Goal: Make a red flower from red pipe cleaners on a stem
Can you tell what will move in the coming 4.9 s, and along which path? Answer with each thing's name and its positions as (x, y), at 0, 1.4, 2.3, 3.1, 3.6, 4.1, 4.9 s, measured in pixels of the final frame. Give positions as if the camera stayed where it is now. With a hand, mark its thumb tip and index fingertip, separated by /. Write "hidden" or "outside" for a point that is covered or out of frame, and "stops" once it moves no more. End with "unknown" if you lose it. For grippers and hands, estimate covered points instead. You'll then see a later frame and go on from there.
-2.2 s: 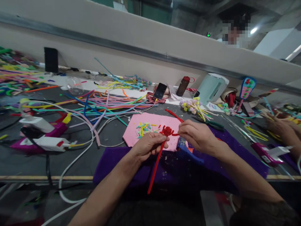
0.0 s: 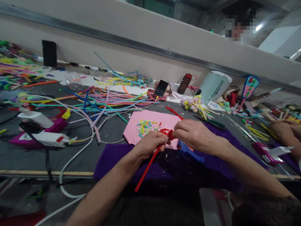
red pipe-cleaner flower with stem: (160, 148) (159, 139) (158, 135) (155, 133) (158, 131) (159, 134) (164, 131)
left hand: (169, 140)/(169, 145) (164, 132)/(166, 138) (160, 127)/(163, 132) (155, 123)/(159, 122) (155, 124)/(160, 123) (158, 126)/(159, 126) (163, 130)/(163, 124)
right hand: (178, 136)/(175, 138) (172, 129)/(165, 128) (168, 133)/(165, 119) (154, 129)/(155, 135) (158, 128)/(157, 135) (159, 132)/(158, 138) (162, 129)/(161, 136)

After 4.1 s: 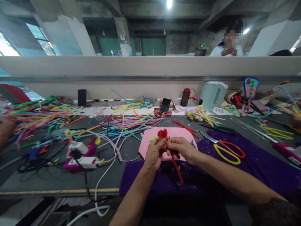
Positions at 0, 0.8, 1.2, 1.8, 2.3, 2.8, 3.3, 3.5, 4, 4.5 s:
red pipe-cleaner flower with stem: (168, 146) (172, 143) (176, 144) (176, 144) (171, 147) (170, 147) (170, 146) (170, 147) (170, 147) (174, 144)
left hand: (166, 140)/(167, 139) (170, 142)/(171, 137) (168, 140)/(169, 145) (169, 140)/(170, 143) (168, 141)/(168, 146) (168, 141)/(167, 139) (168, 142)/(167, 141) (168, 141)/(168, 142) (168, 141)/(167, 143) (174, 139)/(170, 141)
right hand: (167, 144)/(168, 150) (170, 141)/(171, 147) (175, 141)/(172, 145) (176, 142)/(173, 146) (170, 146)/(167, 151) (168, 146)/(166, 152) (168, 146)/(169, 152) (169, 146)/(168, 152) (167, 148)/(169, 152) (173, 148)/(176, 154)

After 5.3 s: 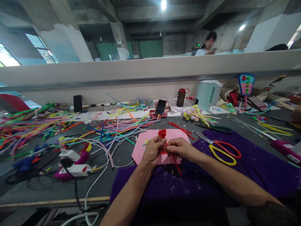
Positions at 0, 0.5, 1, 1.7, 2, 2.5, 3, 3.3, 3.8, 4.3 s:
left hand: (167, 140)/(163, 143) (167, 141)/(166, 143) (166, 139)/(169, 141) (167, 140)/(170, 143) (169, 142)/(170, 145) (170, 143)/(171, 146) (170, 142)/(171, 147) (169, 142)/(171, 145) (169, 141)/(171, 144) (165, 141)/(165, 141)
right hand: (167, 149)/(167, 153) (167, 150)/(168, 155) (167, 150)/(169, 154) (175, 137)/(173, 138) (174, 137)/(172, 138) (174, 137)/(173, 141) (173, 138)/(174, 141) (176, 134)/(175, 140) (174, 136)/(174, 141) (169, 144)/(170, 149)

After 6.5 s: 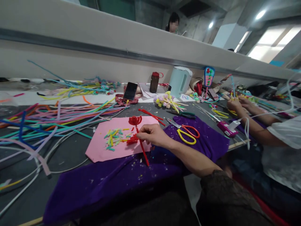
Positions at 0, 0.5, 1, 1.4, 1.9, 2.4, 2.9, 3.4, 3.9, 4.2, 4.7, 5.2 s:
red pipe-cleaner flower with stem: (138, 132) (141, 132) (144, 126) (145, 126) (140, 133) (138, 138) (133, 141) (133, 141) (133, 145) (134, 141) (135, 136) (135, 142)
right hand: (139, 136)/(142, 138) (139, 136)/(142, 139) (143, 129)/(145, 132) (145, 127)/(146, 131) (139, 135)/(143, 139) (137, 140)/(141, 143) (144, 126)/(144, 130) (145, 125)/(146, 130) (143, 132)/(135, 125) (149, 120)/(142, 121) (136, 137)/(138, 141) (136, 145)/(138, 147)

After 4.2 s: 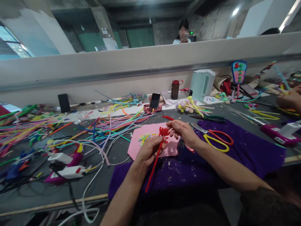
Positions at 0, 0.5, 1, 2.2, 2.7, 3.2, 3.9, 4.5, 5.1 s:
left hand: (163, 138)/(165, 141) (161, 135)/(163, 136) (159, 144)/(162, 129) (160, 145)/(159, 129) (159, 144)/(159, 131) (160, 142)/(161, 131) (162, 140)/(159, 130) (162, 140)/(164, 139) (159, 137)/(159, 138)
right hand: (173, 124)/(167, 126) (163, 140)/(165, 143) (163, 147)/(165, 148) (163, 151)/(164, 152) (164, 150)/(165, 151) (164, 147)/(166, 148) (161, 146)/(163, 149) (162, 143)/(164, 145) (161, 148)/(162, 150)

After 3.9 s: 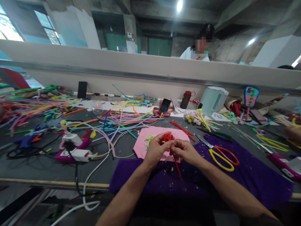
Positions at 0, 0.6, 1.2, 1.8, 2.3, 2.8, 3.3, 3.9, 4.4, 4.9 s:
red pipe-cleaner flower with stem: (172, 148) (173, 146) (170, 144) (169, 144) (170, 143) (170, 144) (170, 144) (173, 140) (173, 140) (170, 144)
left hand: (174, 142)/(171, 133) (174, 142)/(174, 142) (170, 139)/(169, 140) (169, 137)/(168, 138) (169, 137)/(170, 136) (169, 137)/(168, 137) (168, 137)/(167, 135) (169, 138)/(169, 141) (169, 138)/(170, 138) (168, 137)/(167, 139)
right hand: (171, 148)/(172, 152) (172, 145)/(173, 148) (171, 150)/(170, 153) (170, 150)/(171, 154) (172, 149)/(171, 153) (171, 149)/(170, 153) (171, 149)/(172, 154) (175, 144)/(172, 149) (176, 145)/(174, 150) (173, 150)/(171, 155)

